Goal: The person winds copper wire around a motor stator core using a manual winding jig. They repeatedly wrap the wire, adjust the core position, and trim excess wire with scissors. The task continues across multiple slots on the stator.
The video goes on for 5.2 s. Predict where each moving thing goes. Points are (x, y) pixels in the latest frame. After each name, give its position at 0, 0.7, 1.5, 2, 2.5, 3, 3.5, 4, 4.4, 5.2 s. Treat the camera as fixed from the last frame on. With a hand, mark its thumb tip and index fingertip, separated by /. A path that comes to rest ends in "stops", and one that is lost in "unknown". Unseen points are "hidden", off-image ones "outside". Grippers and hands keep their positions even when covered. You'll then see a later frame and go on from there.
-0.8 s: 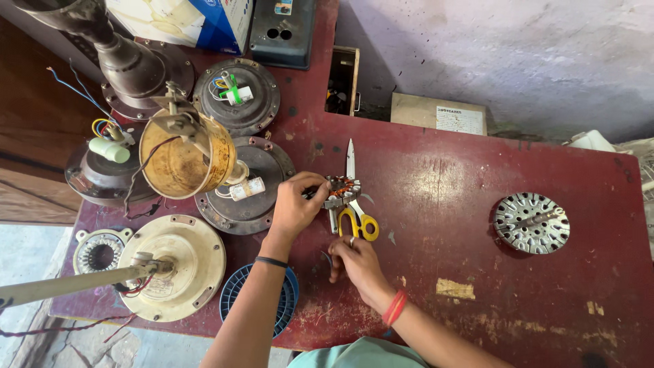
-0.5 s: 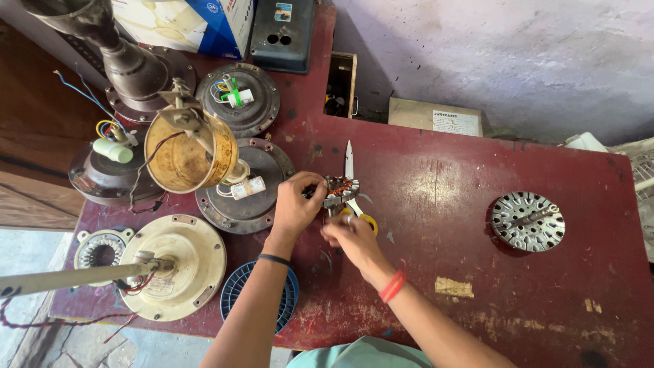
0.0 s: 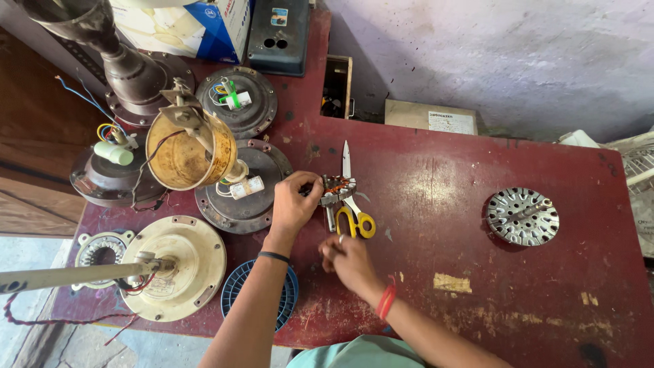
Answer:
small bundle of copper wire: (329, 257) (321, 230) (328, 199) (345, 261) (328, 224) (334, 269) (325, 220) (338, 277) (333, 225) (331, 218)
left hand: (318, 181)/(317, 179) (312, 176)/(316, 175) (316, 181)/(317, 178) (317, 184)/(318, 180) (317, 183)/(318, 180) (317, 182)/(317, 180) (318, 183)/(318, 180) (319, 183)/(318, 179) (326, 183)/(323, 179) (329, 205)/(338, 207)
right hand: (326, 248)/(323, 254) (316, 218)/(313, 220) (332, 188)/(324, 191) (346, 247)/(342, 261) (331, 209)/(325, 210) (333, 253)/(329, 261) (324, 212)/(321, 215) (335, 270)/(335, 278) (329, 224)/(334, 221) (338, 208)/(330, 196)

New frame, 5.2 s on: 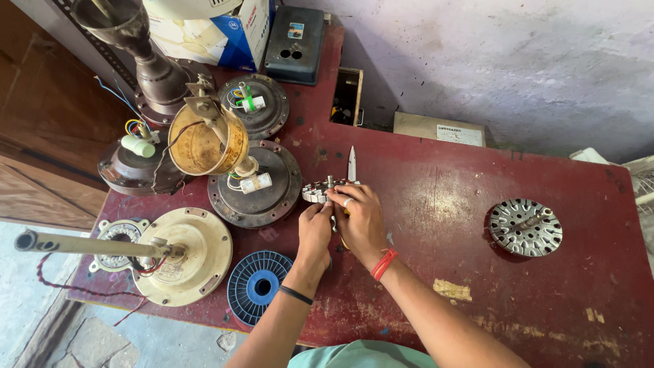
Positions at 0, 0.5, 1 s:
small bundle of copper wire: (331, 216) (336, 237) hidden
left hand: (330, 203)/(339, 206) (335, 235)/(337, 233) (352, 286)/(336, 286)

